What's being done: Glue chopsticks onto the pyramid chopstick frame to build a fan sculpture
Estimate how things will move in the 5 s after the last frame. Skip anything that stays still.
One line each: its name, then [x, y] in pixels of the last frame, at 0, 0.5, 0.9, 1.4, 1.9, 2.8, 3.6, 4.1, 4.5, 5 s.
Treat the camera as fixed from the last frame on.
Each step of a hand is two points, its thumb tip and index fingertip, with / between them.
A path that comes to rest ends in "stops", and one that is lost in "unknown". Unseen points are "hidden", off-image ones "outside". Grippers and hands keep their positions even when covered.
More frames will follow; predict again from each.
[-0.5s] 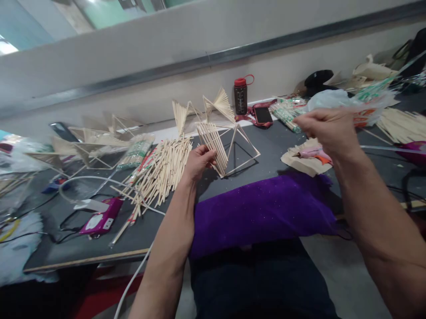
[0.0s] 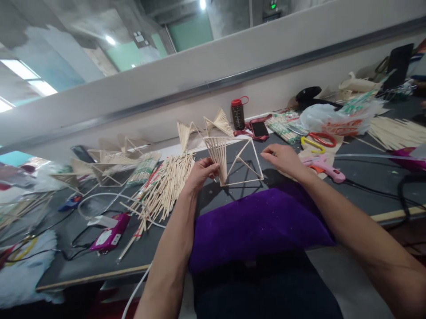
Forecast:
pyramid chopstick frame with fan: [234, 162] [245, 160] [243, 160] [243, 161] [242, 160] [239, 162] [236, 164] stops
wooden chopstick: hidden hidden hidden hidden [213, 176] [205, 169] [213, 175] stops
left hand: [220, 166]/[218, 167] [234, 158]/[231, 159] [233, 160]/[228, 160] [235, 159]/[231, 158] [212, 160]/[212, 161] [204, 182]/[202, 182] [210, 187]/[211, 185] [212, 185]/[204, 182] [194, 184]/[193, 182] [197, 181]/[198, 181]
right hand: [263, 154]/[264, 156] [264, 163]/[264, 157] [266, 161]/[263, 158] [265, 162]/[259, 163] [262, 167]/[258, 168] [258, 173]/[256, 175] [253, 173]/[257, 174] [213, 194]/[222, 194] [214, 211]/[223, 209] [215, 212]/[223, 211]

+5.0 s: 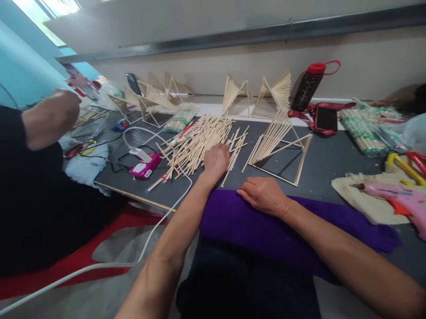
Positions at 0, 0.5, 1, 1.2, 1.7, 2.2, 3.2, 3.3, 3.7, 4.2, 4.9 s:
wooden chopstick: hidden hidden hidden hidden hidden hidden hidden hidden hidden [227, 138] [268, 122]
left hand: [229, 151]/[229, 151] [225, 155]/[228, 156] [215, 151]/[215, 152] [214, 150]/[214, 149] [220, 156]/[220, 158] [215, 145]/[218, 145] [218, 157]/[220, 156] [221, 160]/[222, 159] [223, 141]/[222, 141] [220, 141]/[221, 141] [263, 143]/[259, 141]
right hand: [239, 192]/[246, 193] [240, 191]/[245, 193] [241, 190]/[244, 192] [241, 190]/[244, 192] [241, 190]/[245, 192] [242, 190]/[246, 192] [242, 190]/[245, 191] [242, 190]/[245, 191] [242, 189]/[245, 190] [242, 189]/[245, 190] [286, 151]/[277, 156]

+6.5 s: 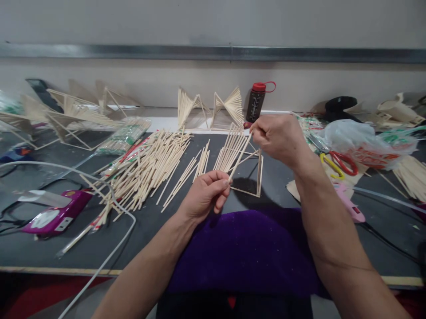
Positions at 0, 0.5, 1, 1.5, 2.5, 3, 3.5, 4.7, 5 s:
wooden chopstick: [240, 158] [236, 154] [242, 156] [246, 147] [239, 153] stops
left hand: [232, 181]/[230, 183] [228, 181]/[226, 181] [234, 179]/[230, 180] [221, 172]/[226, 180] [228, 171]/[242, 176] [229, 171]/[241, 175] [229, 172]/[241, 176] [229, 172]/[242, 177] [225, 171]/[241, 177]
right hand: [257, 131]/[253, 137] [279, 113]/[272, 118] [255, 127]/[255, 128] [255, 127]/[256, 126] [248, 135]/[251, 136] [250, 137]/[251, 139] [249, 136]/[248, 138] [246, 139]/[248, 140] [246, 140]/[248, 141]

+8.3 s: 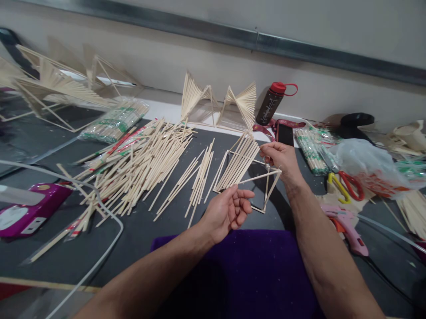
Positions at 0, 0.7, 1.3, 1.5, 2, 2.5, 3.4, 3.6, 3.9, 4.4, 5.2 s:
wooden chopstick: [248, 167] [248, 167] [249, 166] [248, 167] [249, 168] [249, 167] [251, 167] [251, 165] [243, 153] [223, 281] [258, 240]
left hand: [236, 186]/[253, 196] [238, 187]/[253, 197] [236, 185]/[254, 197] [233, 186]/[252, 196] [246, 207]/[245, 218] [235, 189]/[237, 187] [235, 187]/[237, 188] [233, 184]/[235, 185] [207, 176]/[209, 174] [200, 280]/[187, 285] [267, 216]/[257, 216]
right hand: [263, 148]/[261, 150] [260, 149]/[261, 151] [260, 150]/[261, 152] [260, 150]/[261, 152] [260, 150]/[261, 152] [261, 151]/[261, 152] [262, 149]/[262, 151] [265, 146]/[265, 149] [307, 130]/[300, 131] [265, 292]/[253, 283] [365, 184]/[363, 186]

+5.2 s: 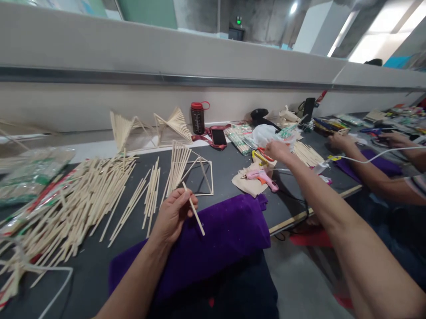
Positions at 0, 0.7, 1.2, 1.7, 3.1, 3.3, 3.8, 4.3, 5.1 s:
wooden chopstick: [194, 209] [199, 216] [194, 215] [179, 237] [178, 280] [187, 268] [185, 263] [172, 281] [161, 311]
scissors with red and yellow handles: [264, 156] [260, 138] [259, 129] [249, 222] [228, 260] [231, 257] [232, 254] [227, 255] [225, 272]
left hand: [193, 190]/[191, 195] [201, 198]/[199, 202] [197, 200]/[197, 203] [179, 243]/[187, 234] [185, 291]/[189, 291] [194, 274]/[198, 278] [193, 268]/[197, 271] [186, 289]/[185, 288] [177, 317]/[183, 306]
right hand: [266, 151]/[268, 153] [270, 142]/[271, 142] [247, 143]/[248, 135] [239, 236]/[238, 220] [231, 278]/[227, 253] [232, 274]/[229, 251] [233, 263]/[228, 249] [234, 261]/[226, 253] [225, 292]/[225, 267]

